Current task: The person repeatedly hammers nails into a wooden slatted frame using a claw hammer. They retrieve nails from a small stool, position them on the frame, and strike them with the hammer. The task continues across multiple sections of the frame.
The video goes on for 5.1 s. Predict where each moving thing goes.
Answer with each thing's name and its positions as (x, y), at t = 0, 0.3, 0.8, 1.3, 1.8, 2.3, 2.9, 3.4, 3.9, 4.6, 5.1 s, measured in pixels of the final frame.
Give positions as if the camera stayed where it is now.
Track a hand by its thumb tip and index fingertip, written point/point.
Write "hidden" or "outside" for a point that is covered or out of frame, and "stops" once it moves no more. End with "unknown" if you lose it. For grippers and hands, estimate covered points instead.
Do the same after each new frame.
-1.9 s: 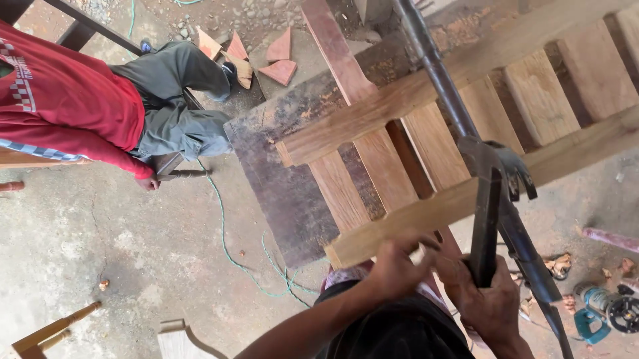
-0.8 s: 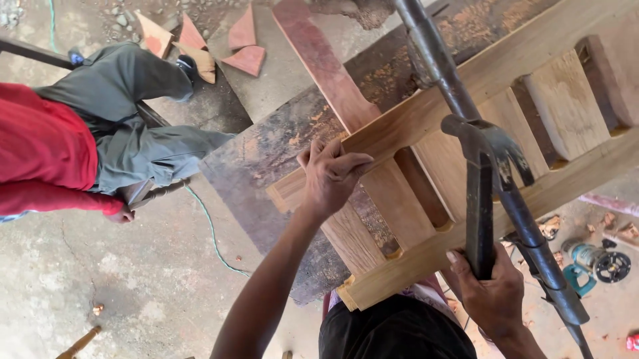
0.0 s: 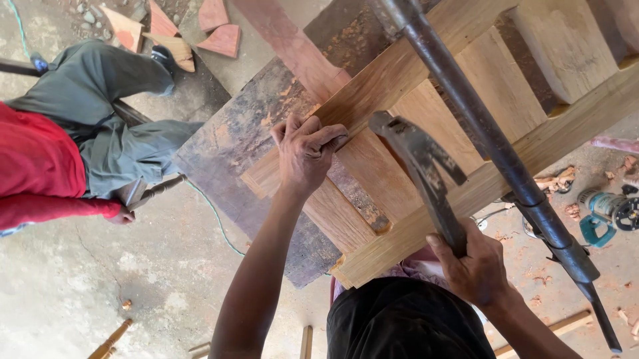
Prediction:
claw hammer: (429, 177) (402, 179) (396, 172) (409, 170) (407, 176) (399, 174) (419, 194) (391, 168) (397, 174) (440, 173) (517, 227)
left hand: (343, 140)/(344, 133) (337, 140)/(340, 133) (340, 141)/(339, 133) (336, 142)/(339, 136) (338, 140)/(339, 134) (337, 141)/(337, 137) (306, 126)/(304, 119) (273, 135)/(281, 111) (272, 123)/(266, 111) (331, 182)/(322, 172) (409, 236)/(396, 216)
right hand: (432, 238)/(443, 228) (416, 230)/(425, 224) (412, 226)/(424, 227) (419, 229)/(430, 226) (416, 227)/(427, 225) (413, 230)/(424, 230) (406, 227)/(414, 219) (405, 223)/(413, 220) (403, 220)/(413, 214) (445, 236)/(454, 244) (517, 289)/(518, 301)

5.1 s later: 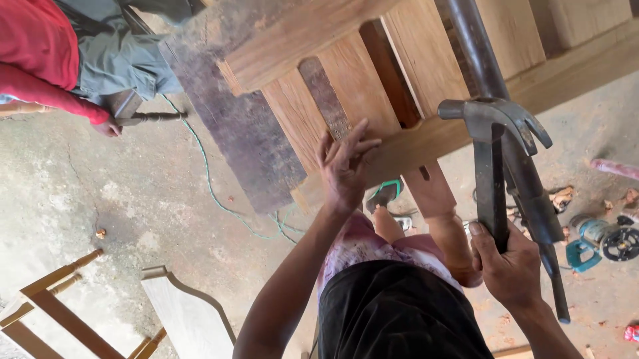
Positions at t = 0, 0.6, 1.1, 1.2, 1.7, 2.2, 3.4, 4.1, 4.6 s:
claw hammer: (489, 160) (476, 190) (453, 185) (448, 184) (442, 178) (430, 187) (455, 193) (493, 218) (420, 187)
left hand: (376, 149)/(366, 122) (384, 149)/(375, 122) (382, 151)/(369, 120) (382, 151)/(367, 120) (381, 152)/(369, 122) (380, 154)/(360, 119) (383, 192)/(354, 132) stops
right hand: (474, 225)/(474, 241) (472, 250)/(470, 253) (457, 246)/(461, 245) (454, 245)/(459, 241) (448, 240)/(454, 238) (446, 238)/(457, 232) (442, 240)/(448, 237) (441, 246)/(444, 245) (436, 237)/(447, 232)

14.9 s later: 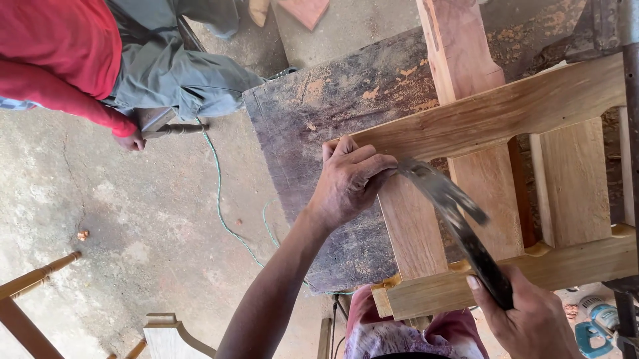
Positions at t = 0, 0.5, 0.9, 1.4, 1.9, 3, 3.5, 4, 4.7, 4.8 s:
claw hammer: (459, 221) (470, 226) (469, 226) (469, 229) (459, 223) (477, 219) (513, 245) (447, 213) (473, 222) (444, 220)
left hand: (389, 179)/(393, 167) (389, 179)/(393, 169) (387, 179)/(394, 171) (384, 179)/(393, 170) (385, 180)/(391, 169) (389, 207)/(365, 135) (390, 208)/(365, 136) (392, 204)/(368, 136) stops
right hand: (474, 285)/(488, 275) (477, 289)/(492, 283) (473, 287)/(490, 289) (474, 290)/(492, 288) (473, 285)/(486, 282) (461, 281)/(470, 270) (459, 284)/(468, 275) (453, 278)/(462, 276) (456, 269)/(471, 263) (457, 272)/(474, 262)

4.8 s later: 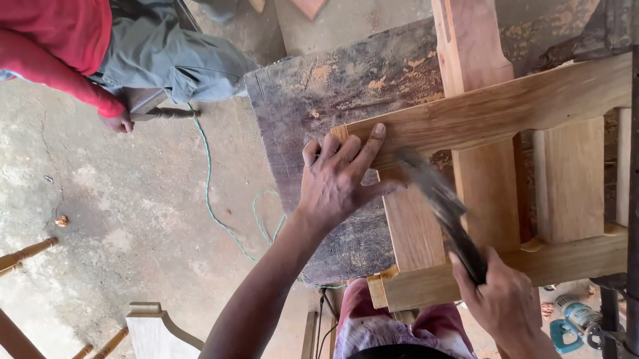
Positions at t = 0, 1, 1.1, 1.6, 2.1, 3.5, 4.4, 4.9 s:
claw hammer: (445, 211) (507, 262) (515, 260) (585, 336) (585, 352) (480, 307) (497, 318) (502, 313)
small metal nail: hidden hidden hidden (429, 314) (430, 289) (422, 286) hidden hidden
left hand: (397, 189)/(378, 123) (335, 273)/(335, 256) (353, 285)/(350, 271) (423, 320)/(422, 317) (421, 288)/(398, 274) (418, 286)/(394, 273) (411, 299)/(387, 283) (391, 301)/(388, 284)
right hand: (458, 263)/(473, 253) (484, 274)/(489, 262) (491, 283)/(494, 270) outside outside outside outside outside

